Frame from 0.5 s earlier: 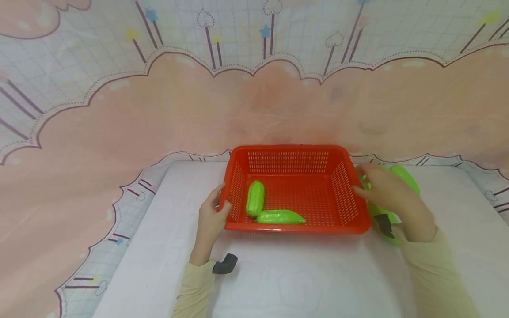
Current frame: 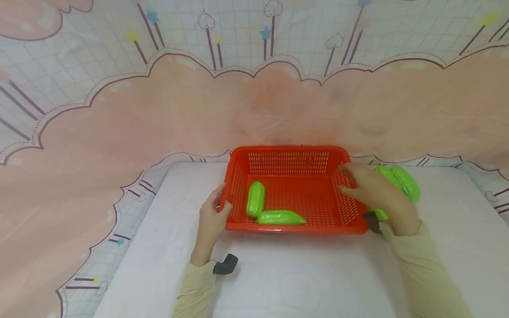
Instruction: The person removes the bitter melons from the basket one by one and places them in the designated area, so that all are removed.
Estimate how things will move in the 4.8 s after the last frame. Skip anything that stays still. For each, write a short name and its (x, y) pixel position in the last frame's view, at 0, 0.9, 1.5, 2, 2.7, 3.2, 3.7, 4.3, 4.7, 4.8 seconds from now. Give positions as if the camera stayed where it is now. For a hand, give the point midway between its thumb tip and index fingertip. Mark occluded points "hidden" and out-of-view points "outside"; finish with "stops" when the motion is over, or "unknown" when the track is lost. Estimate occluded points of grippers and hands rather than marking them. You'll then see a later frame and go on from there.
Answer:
right hand: (333, 180) (314, 184) (302, 189) (295, 193) (284, 201) (280, 209) (276, 215) stops

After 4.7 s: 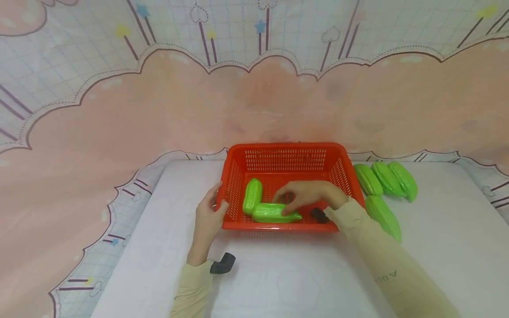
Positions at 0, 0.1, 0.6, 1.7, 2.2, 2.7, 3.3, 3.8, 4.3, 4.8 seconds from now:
green bitter melon: (275, 213) (275, 212) (278, 209) (289, 199) (297, 197) (308, 195) (319, 194) (328, 193) (336, 191) (346, 189)
right hand: (272, 211) (272, 210) (275, 207) (289, 199) (296, 198) (307, 196) (318, 196) (328, 195) (336, 195) (346, 192)

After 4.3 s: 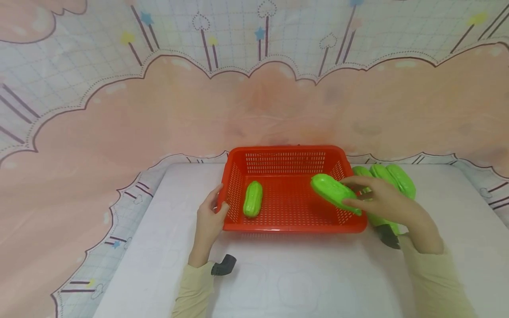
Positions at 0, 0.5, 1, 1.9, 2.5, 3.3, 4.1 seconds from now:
green bitter melon: (335, 193) (345, 191) (356, 191) (378, 196) (391, 199) (404, 209) (404, 215)
right hand: (335, 196) (345, 193) (357, 192) (381, 197) (392, 202) (405, 211) (407, 215)

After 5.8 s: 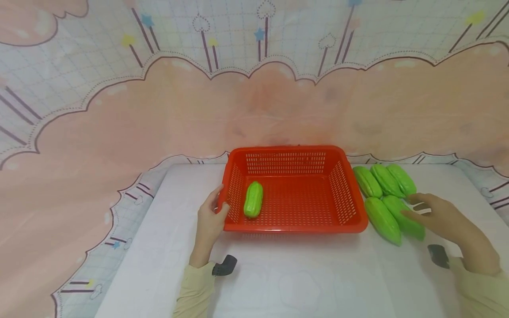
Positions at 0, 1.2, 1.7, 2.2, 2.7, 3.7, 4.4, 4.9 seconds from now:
right hand: (397, 206) (363, 189) (351, 187) (340, 184) (331, 183) (313, 180) (302, 179) (293, 181)

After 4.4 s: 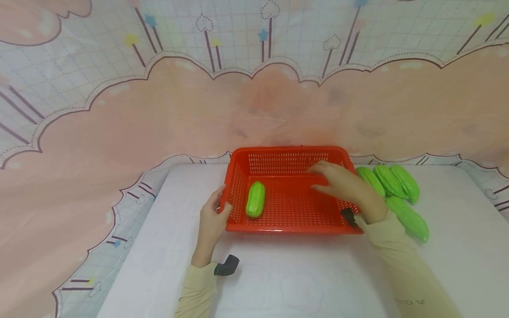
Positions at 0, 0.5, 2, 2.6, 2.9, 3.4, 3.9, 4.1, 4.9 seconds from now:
right hand: (305, 180) (295, 182) (268, 191) (256, 195) (251, 197) (246, 203) (246, 208) (247, 210) (248, 204)

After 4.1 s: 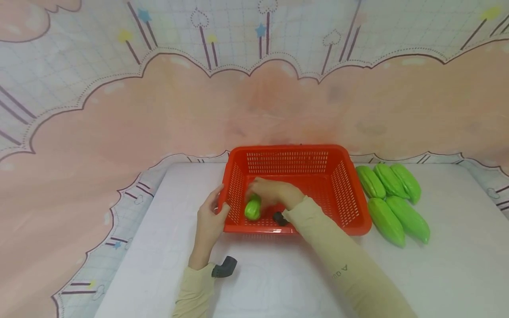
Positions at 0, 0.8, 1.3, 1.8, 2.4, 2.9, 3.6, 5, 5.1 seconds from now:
green bitter melon: (254, 203) (254, 199) (259, 194) (269, 191) (283, 188) (292, 187) (308, 185) (337, 184) (337, 184)
right hand: (246, 210) (247, 204) (249, 197) (258, 193) (271, 189) (280, 186) (296, 181) (328, 179) (329, 179)

